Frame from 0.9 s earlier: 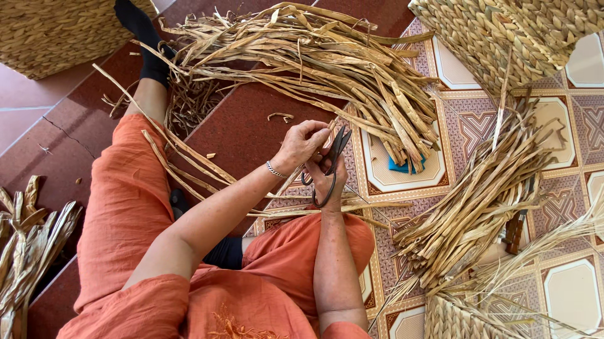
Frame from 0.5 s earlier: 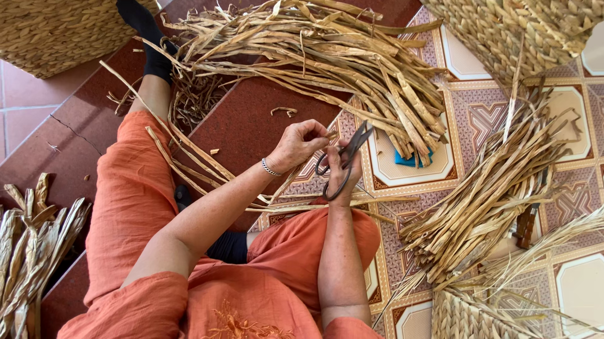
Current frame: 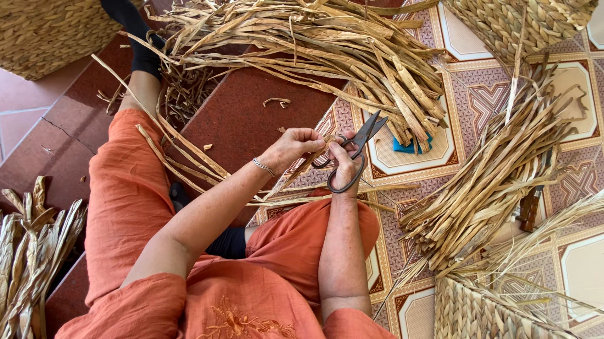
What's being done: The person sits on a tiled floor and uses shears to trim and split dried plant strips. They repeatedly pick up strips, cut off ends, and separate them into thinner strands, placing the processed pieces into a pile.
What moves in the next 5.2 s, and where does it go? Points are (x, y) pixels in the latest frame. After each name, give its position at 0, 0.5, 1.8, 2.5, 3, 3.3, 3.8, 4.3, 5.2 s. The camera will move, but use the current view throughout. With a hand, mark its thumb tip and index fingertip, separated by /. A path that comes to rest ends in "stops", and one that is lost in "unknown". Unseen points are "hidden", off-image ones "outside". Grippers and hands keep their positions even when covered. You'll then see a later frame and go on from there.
black metal shears: (355, 148) (324, 146) (401, 151) (418, 157) (322, 140) (319, 137) (313, 139) (331, 140) (360, 158)
long dried plant strip: (283, 184) (276, 172) (278, 150) (265, 142) (232, 149) (231, 154) (231, 158) (255, 168) (273, 179)
left hand: (323, 143)/(323, 145) (315, 119)/(314, 120) (268, 142)/(270, 152) (209, 100)/(199, 94) (238, 138)/(236, 129) (238, 142)/(236, 134) (238, 145)/(237, 139) (216, 151)/(200, 135) (209, 98)/(209, 96)
right hand: (334, 143)/(345, 132) (320, 142)/(314, 134) (387, 141)/(398, 136) (424, 140)/(426, 139) (311, 137)/(313, 128) (305, 129)/(308, 124) (300, 133)/(303, 133) (317, 142)/(330, 141) (345, 151)/(360, 148)

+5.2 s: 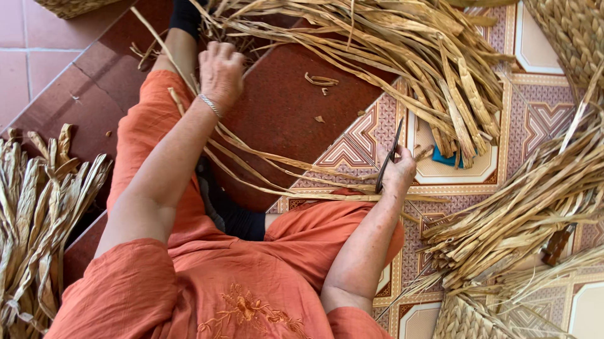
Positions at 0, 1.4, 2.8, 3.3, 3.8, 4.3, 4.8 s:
black metal shears: (390, 156) (451, 193) (363, 143) (356, 136) (361, 133) stops
long dried plant strip: (297, 165) (297, 165) (297, 165) (283, 155) (268, 142) (262, 139) (265, 144)
left hand: (245, 68)/(245, 66) (341, 132)/(352, 128) (260, 121)/(267, 116) (282, 153)/(285, 151) (273, 142)/(276, 137) (373, 155)/(368, 143) (365, 165)/(355, 169)
right hand: (377, 147)/(393, 147) (449, 178)/(452, 182) (350, 147)/(365, 134) (347, 140)/(359, 122) (386, 154)/(395, 162) (388, 148)/(392, 145) (407, 152)/(401, 151)

